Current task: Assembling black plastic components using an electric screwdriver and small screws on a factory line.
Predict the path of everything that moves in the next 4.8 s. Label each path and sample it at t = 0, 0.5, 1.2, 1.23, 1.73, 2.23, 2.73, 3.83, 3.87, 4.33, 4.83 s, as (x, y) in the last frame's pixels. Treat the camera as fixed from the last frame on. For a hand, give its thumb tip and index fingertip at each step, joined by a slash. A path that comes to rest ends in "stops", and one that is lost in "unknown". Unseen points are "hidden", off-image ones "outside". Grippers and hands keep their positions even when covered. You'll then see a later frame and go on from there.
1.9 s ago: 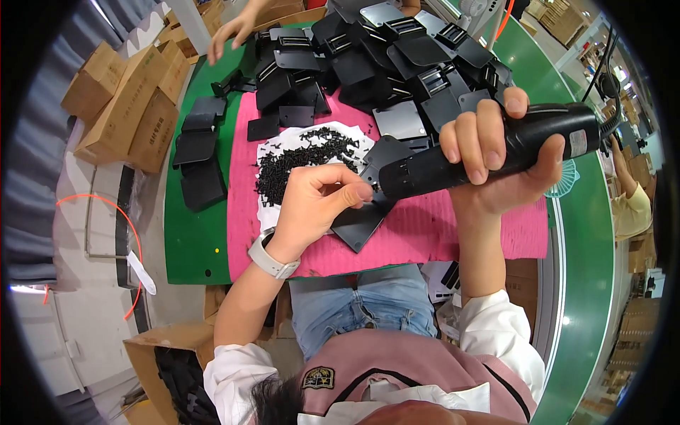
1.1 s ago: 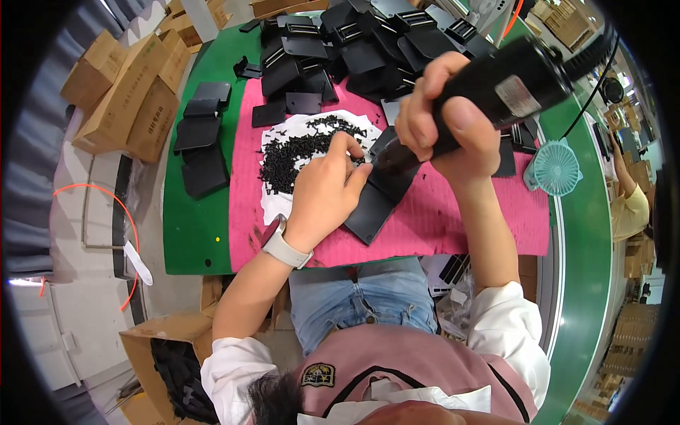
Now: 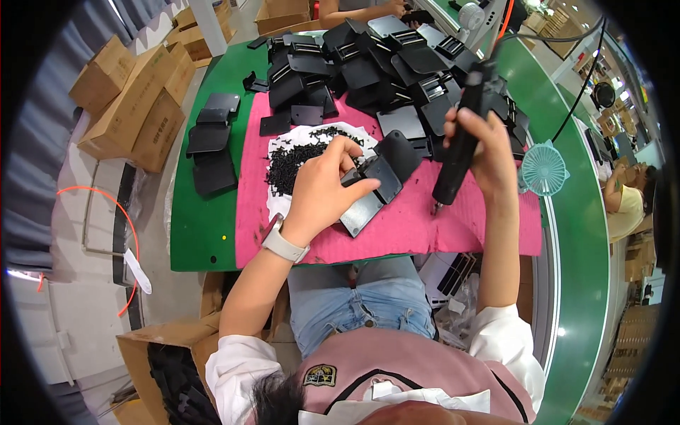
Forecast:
black electric screwdriver: (464, 136) (469, 172) (469, 172) (469, 172) (469, 172) (469, 172) (469, 172) (469, 172) (469, 172) (469, 172) (469, 160)
black plastic folding stand: (377, 181) (379, 191) (264, 286) (216, 296) hidden hidden hidden hidden hidden hidden hidden
black plastic folding stand: hidden hidden hidden hidden hidden (405, 45) (258, 108) (293, 163) (296, 165) (394, 205) (394, 204)
left hand: (372, 178)/(356, 159) (360, 204)/(361, 181) (230, 282)/(225, 273) (208, 288)/(204, 283) (166, 404)/(175, 400) (127, 247)/(127, 240) (244, 113)/(245, 93) (274, 153)/(287, 138) (276, 154)/(289, 140) (311, 163)/(304, 147) (304, 141)/(301, 137)
right hand: (463, 112)/(458, 98) (396, 213)/(400, 159) (354, 264)/(335, 244) (345, 265)/(327, 241) (410, 83)/(413, 62) (406, 57)/(429, 37) (277, 159)/(282, 97) (313, 176)/(301, 156) (314, 179)/(302, 160) (405, 219)/(406, 201) (475, 135)/(501, 133)

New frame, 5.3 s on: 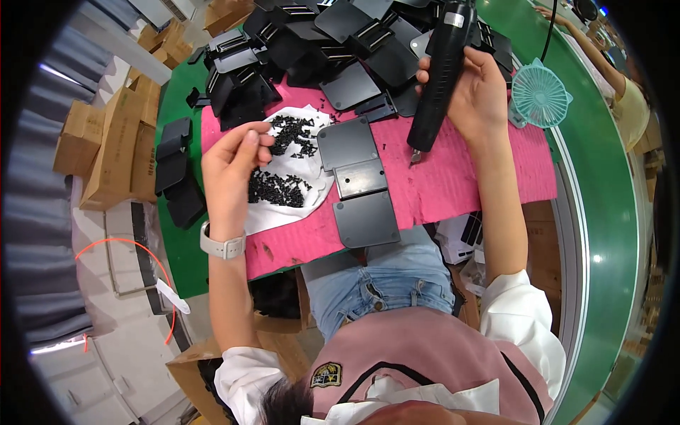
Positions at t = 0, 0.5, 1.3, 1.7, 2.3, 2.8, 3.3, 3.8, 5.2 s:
black electric screwdriver: (440, 80) (454, 33) (426, 56) (423, 48) (423, 64) (450, 83) (440, 95) (432, 80) (399, 74)
left hand: (255, 131)/(267, 125) (334, 159)/(345, 152) (341, 180)/(336, 149) (346, 187)/(338, 157) (346, 186)/(343, 170) (338, 167)/(335, 165) (330, 171)/(330, 176) (336, 158)/(327, 152) (344, 178)/(333, 164)
right hand: (464, 46)/(431, 50) (558, 75)/outside (491, 29)/(425, 18) (441, 74)/(398, 54) (374, 128)/(385, 97) (539, 63)/(459, 25) (542, 64)/(470, 32) (435, 98)/(387, 63) (305, 166)/(325, 125)

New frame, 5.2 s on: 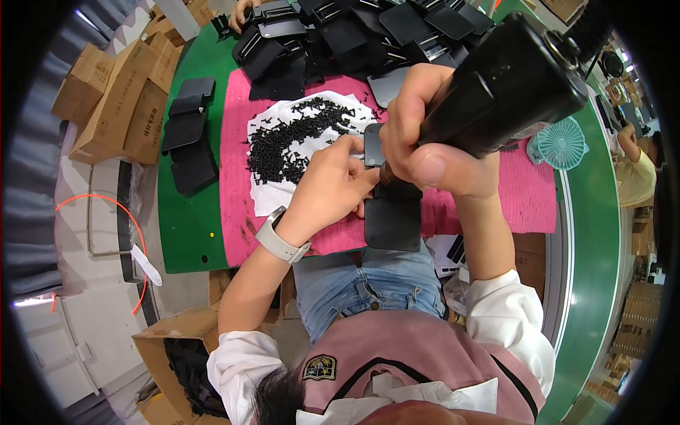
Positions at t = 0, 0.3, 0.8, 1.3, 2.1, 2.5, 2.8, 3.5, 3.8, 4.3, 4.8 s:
black electric screwdriver: (489, 98) (489, 101) (477, 115) (453, 112) (453, 112) (453, 112) (453, 112) (453, 112) (453, 112) (477, 139) (496, 111)
left hand: (376, 174)/(365, 158) (377, 174)/(367, 158) (343, 233)/(336, 227) (309, 266)/(306, 263) (318, 266)/(316, 262) (296, 315)/(295, 310) (279, 374)/(279, 369) (270, 400)/(270, 395) (272, 404)/(273, 399) (284, 365)/(285, 359) (311, 323)/(315, 309)
right hand: (408, 156)/(418, 121) (465, 149)/(451, 97) (469, 122)/(492, 77) (445, 129)/(484, 86) (447, 133)/(490, 89) (455, 129)/(498, 95) (486, 135)/(501, 111) (488, 144)/(500, 122) (488, 148)/(501, 126) (489, 138)/(521, 112) (424, 176)/(388, 159)

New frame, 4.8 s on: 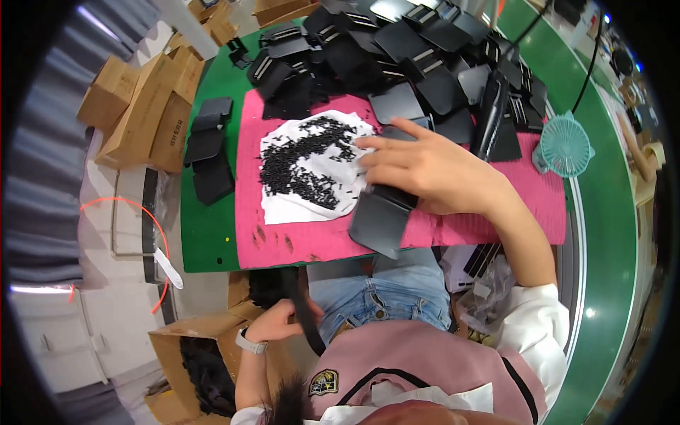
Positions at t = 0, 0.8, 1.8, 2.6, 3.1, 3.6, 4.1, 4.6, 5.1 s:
black electric screwdriver: (490, 117) (490, 117) (490, 117) (490, 117) (490, 117) (490, 117) (490, 117) (490, 117) (487, 144)
black plastic folding stand: (388, 197) (284, 305) hidden hidden hidden hidden hidden hidden hidden
black plastic folding stand: hidden hidden hidden (273, 97) (198, 133) (218, 127) (303, 142) (352, 203) (353, 197)
left hand: (313, 328)/(319, 315) (294, 328)/(272, 289) (175, 289)/(175, 285) (237, 86)/(248, 72) (177, 134)/(187, 124) (196, 125)/(202, 121) (295, 133)/(309, 113) (359, 195)/(363, 160) (313, 149)/(305, 140)
right hand: (416, 190)/(378, 175) (376, 237)/(351, 254) (360, 39)/(367, 36) (349, 138)/(357, 90) (354, 118)/(334, 104) (294, 103)/(292, 94) (327, 131)/(313, 120) (403, 104)/(395, 88) (480, 123)/(516, 115)

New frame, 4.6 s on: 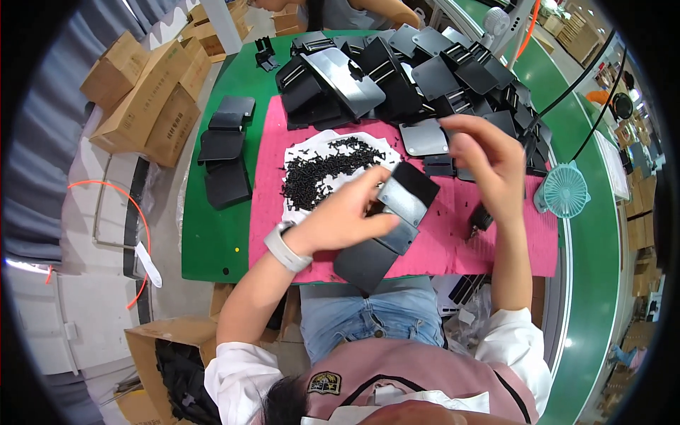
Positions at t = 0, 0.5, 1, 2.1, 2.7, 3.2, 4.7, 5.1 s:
black electric screwdriver: (483, 215) (501, 183) (516, 167) (532, 171) (514, 162) (491, 154) (506, 162) (499, 169)
left hand: (395, 220)/(398, 186) (344, 166)/(338, 156) (339, 156)/(336, 153) (391, 188)/(393, 190) (381, 188)/(377, 189) (373, 209)/(364, 208) (379, 190)/(389, 184) (379, 195)/(386, 190)
right hand: (452, 142)/(446, 125) (499, 163)/(529, 159) (525, 157)/(509, 128) (598, 190)/(565, 126) (554, 173)/(504, 123) (481, 178)/(448, 134) (580, 161)/(543, 119) (574, 167)/(535, 124)

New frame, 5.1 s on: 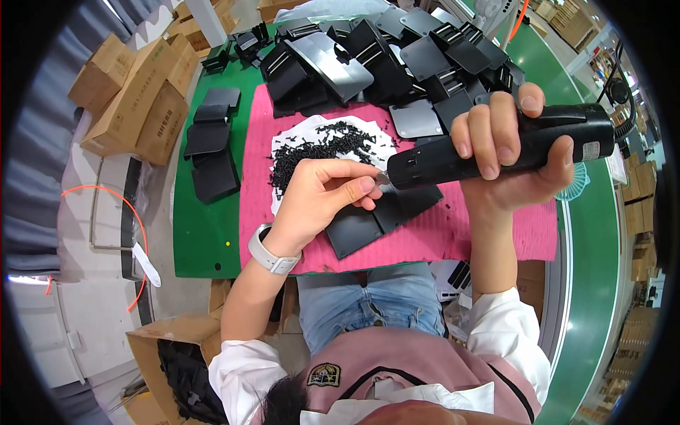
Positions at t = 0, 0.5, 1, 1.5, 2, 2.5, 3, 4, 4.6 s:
black electric screwdriver: (499, 149) (516, 191) (501, 223) (503, 235) (511, 251) (537, 220) (484, 152) (495, 150) (495, 150)
black plastic folding stand: (380, 216) (386, 205) (383, 210) (395, 201) (203, 226) hidden hidden hidden hidden
black plastic folding stand: hidden hidden hidden hidden hidden hidden hidden (389, 159) (301, 120)
left hand: (370, 180)/(377, 175) (397, 202)/(377, 170) (389, 199)/(380, 182) (396, 193)/(381, 181) (208, 248)/(198, 242) (197, 370)/(190, 363) (175, 199)/(172, 188) (383, 213)/(396, 186) (275, 116)/(286, 96)
right hand: (579, 148)/(537, 100) (559, 223)/(508, 155) (407, 301)/(417, 216) (442, 282)/(450, 223) (609, 277)/(594, 242) (584, 210)/(568, 178) (477, 144)/(489, 128) (410, 184)/(425, 119) (351, 83)/(342, 66)

